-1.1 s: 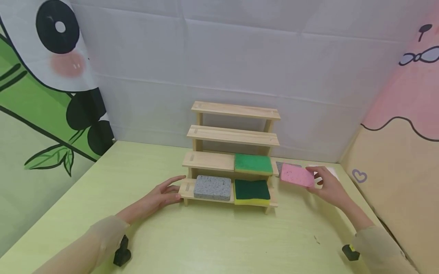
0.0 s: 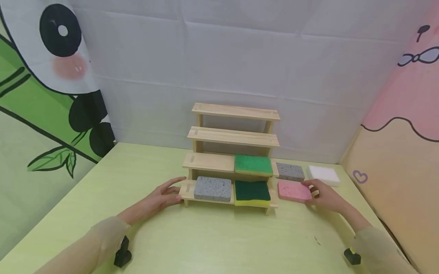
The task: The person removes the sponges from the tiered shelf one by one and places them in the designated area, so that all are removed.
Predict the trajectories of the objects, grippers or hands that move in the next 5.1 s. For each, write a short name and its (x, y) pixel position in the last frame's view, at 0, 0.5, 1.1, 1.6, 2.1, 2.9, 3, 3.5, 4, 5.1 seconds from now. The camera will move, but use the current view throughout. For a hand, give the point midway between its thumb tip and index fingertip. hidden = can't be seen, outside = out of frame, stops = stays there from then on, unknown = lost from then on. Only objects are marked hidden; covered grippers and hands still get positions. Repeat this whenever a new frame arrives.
right hand: (295, 192) (294, 192) (289, 175) (271, 160) (261, 162) (259, 165) (259, 165) (261, 166) stops

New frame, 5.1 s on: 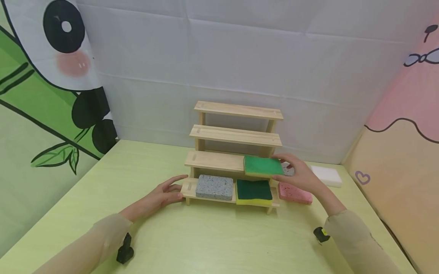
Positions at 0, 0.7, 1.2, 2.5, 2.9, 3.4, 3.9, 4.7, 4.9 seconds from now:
bright green sponge: (264, 167) (271, 168) (286, 169) (319, 177) (323, 180) (328, 184) (334, 190) (336, 198) (335, 198)
right hand: (266, 166) (273, 169) (288, 169) (319, 178) (323, 181) (330, 186) (336, 190) (334, 197) (335, 199)

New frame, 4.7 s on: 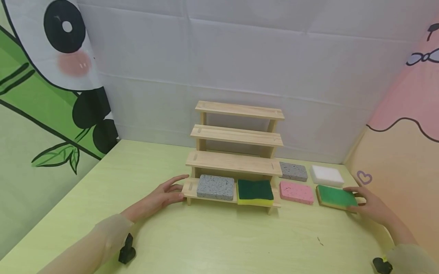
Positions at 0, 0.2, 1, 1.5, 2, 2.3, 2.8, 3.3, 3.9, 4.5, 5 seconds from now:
right hand: (336, 197) (336, 199) (337, 200) (337, 200) (336, 200) (337, 199) (331, 187) (312, 172) (283, 165) (247, 171) (227, 177)

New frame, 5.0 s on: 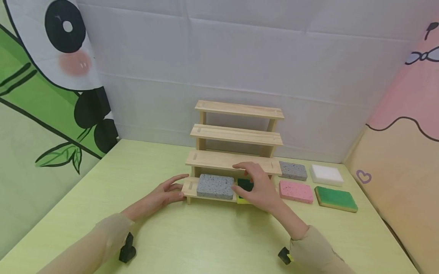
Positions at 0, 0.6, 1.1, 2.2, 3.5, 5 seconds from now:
gray speckled sponge: (215, 186) (215, 186) (215, 186) (215, 185) (216, 184) (240, 178)
right hand: (227, 176) (220, 180) (218, 182) (217, 186) (218, 183) (243, 179)

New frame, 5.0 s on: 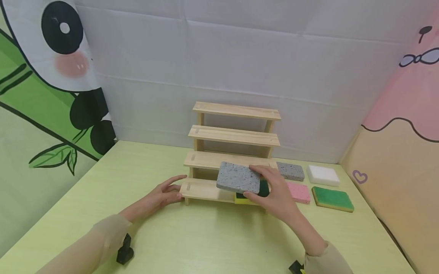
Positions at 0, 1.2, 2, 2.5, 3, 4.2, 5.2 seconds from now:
gray speckled sponge: (238, 178) (282, 186) (299, 201) (300, 210) (300, 215) (298, 220) (298, 220)
right hand: (241, 180) (284, 188) (301, 204) (301, 212) (300, 216) (298, 221) (297, 220)

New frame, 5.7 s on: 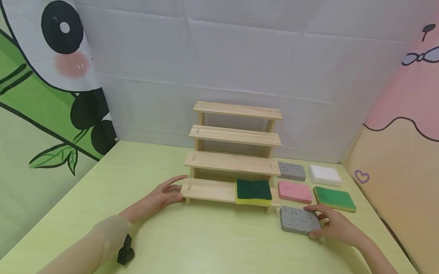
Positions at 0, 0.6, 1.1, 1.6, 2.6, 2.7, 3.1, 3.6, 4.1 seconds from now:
right hand: (299, 220) (300, 221) (300, 216) (293, 209) (277, 196) (276, 195) (270, 192) (263, 191) (260, 192)

